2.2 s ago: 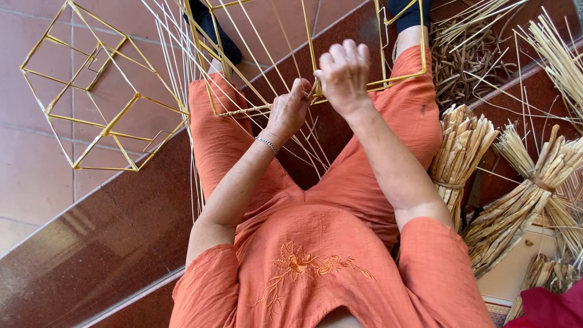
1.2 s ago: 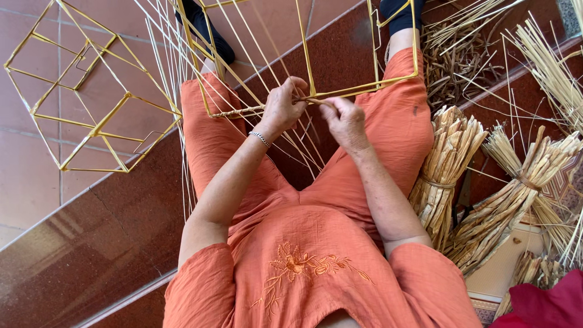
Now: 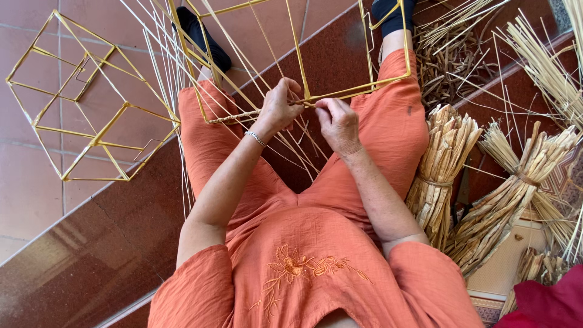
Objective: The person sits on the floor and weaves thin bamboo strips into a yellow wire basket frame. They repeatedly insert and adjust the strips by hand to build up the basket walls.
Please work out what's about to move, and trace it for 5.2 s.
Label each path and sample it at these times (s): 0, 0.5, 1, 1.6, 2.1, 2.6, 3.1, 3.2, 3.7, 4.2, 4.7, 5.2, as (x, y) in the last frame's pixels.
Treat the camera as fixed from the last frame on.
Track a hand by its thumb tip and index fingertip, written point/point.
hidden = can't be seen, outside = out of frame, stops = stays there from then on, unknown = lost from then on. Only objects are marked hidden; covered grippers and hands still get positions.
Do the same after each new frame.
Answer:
yellow wire basket frame with woven strips: (291, 38) (287, 37) (290, 43) (286, 37) (285, 37) (310, 54) (314, 40) (313, 40) (322, 40) (301, 48) (291, 33) (289, 33)
short dried fiber strand: (308, 105) (319, 90) (311, 111) (316, 93) (318, 101) (337, 117) (348, 118) (348, 118) (347, 117) (329, 112) (320, 104) (320, 100)
thin bamboo strip: hidden hidden hidden hidden hidden (155, 150) (193, 205) (198, 213) (138, 155) (134, 85) (301, 58) (307, 49)
left hand: (301, 106)/(297, 95) (301, 103)/(311, 95) (299, 108)/(302, 87) (302, 107)/(308, 95) (302, 104)/(313, 96) (174, 145)/(174, 143) (200, 171)/(200, 169) (200, 173)/(200, 170) (151, 166)/(149, 164) (184, 72)/(167, 69) (306, 43)/(301, 37) (317, 82)/(315, 83)
right hand: (316, 108)/(320, 104) (325, 79)/(331, 79) (313, 120)/(315, 116) (321, 80)/(328, 82) (322, 107)/(326, 106) (336, 124)/(340, 123) (347, 125)/(350, 124) (347, 125)/(350, 124) (346, 124)/(350, 125) (331, 118)/(333, 118) (323, 111)/(322, 109) (324, 107)/(324, 109)

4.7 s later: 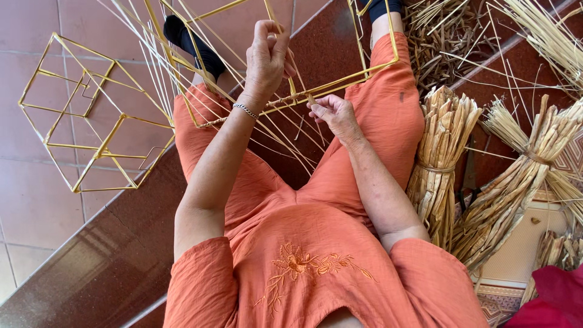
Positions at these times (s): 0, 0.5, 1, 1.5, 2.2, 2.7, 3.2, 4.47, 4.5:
yellow wire basket frame with woven strips: (275, 32) (272, 32) (273, 29) (269, 27) (265, 3) outside outside stops
short dried fiber strand: (311, 99) (310, 95) (311, 81) (305, 93) hidden hidden (315, 59) stops
thin bamboo strip: (284, 55) (291, 45) (285, 40) (282, 36) (274, 14) (255, 1) (279, 18) (276, 21) (275, 22)
left hand: (287, 39)/(282, 34) (304, 77)/(303, 78) (306, 83)/(300, 76) (304, 85)/(307, 80) (307, 78)/(309, 72) (311, 74)/(310, 66) (316, 68)/(313, 68) stops
right hand: (315, 106)/(314, 104) (314, 102)/(315, 104) (311, 72)/(317, 73) (306, 103)/(307, 98) (302, 95)/(306, 96) (316, 61)/(309, 69) (481, 131)/(478, 132) (474, 197)/(477, 199) (474, 200)/(477, 202)

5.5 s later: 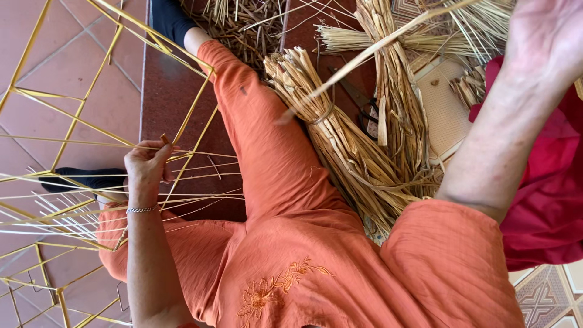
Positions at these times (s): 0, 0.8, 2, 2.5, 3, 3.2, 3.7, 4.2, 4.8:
yellow wire basket frame with woven strips: (91, 89) (87, 133) (114, 139) (112, 139) (116, 139) (117, 140) (113, 140) stops
short dried fiber strand: (165, 139) (171, 140) (179, 140) hidden hidden hidden hidden hidden hidden
thin bamboo strip: (96, 142) (99, 133) (129, 139) (126, 141) (126, 146) (131, 140) (129, 137) (131, 136) (138, 133)
long dried fiber strand: hidden (335, 117) (300, 172) (171, 57) (137, 110) (143, 107) (191, 98) (234, 113) (238, 140)
left hand: (169, 144)/(168, 145) (172, 147)/(175, 146) (181, 147)/(177, 143) (183, 151)/(181, 143) (190, 153)/(183, 144) (190, 153)/(183, 143) (191, 152)/(182, 146) (191, 149)/(187, 145) (186, 146)/(186, 145)

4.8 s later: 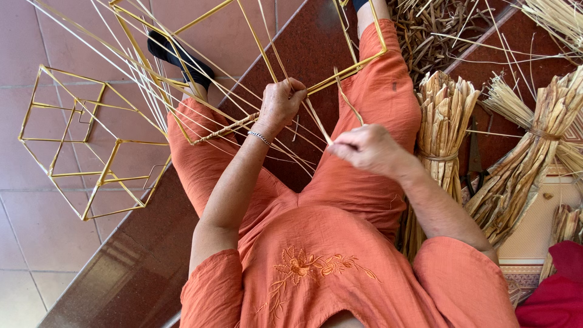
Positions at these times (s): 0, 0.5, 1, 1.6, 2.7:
thin bamboo strip: (275, 50) (267, 57) (256, 55) (261, 53) (285, 58)
long dried fiber strand: (357, 123) (345, 22) (333, 21) (423, 125) (390, 45)
right hand: (336, 152)/(338, 153) outside outside (343, 118)/(341, 102) (320, 71)/(334, 44)

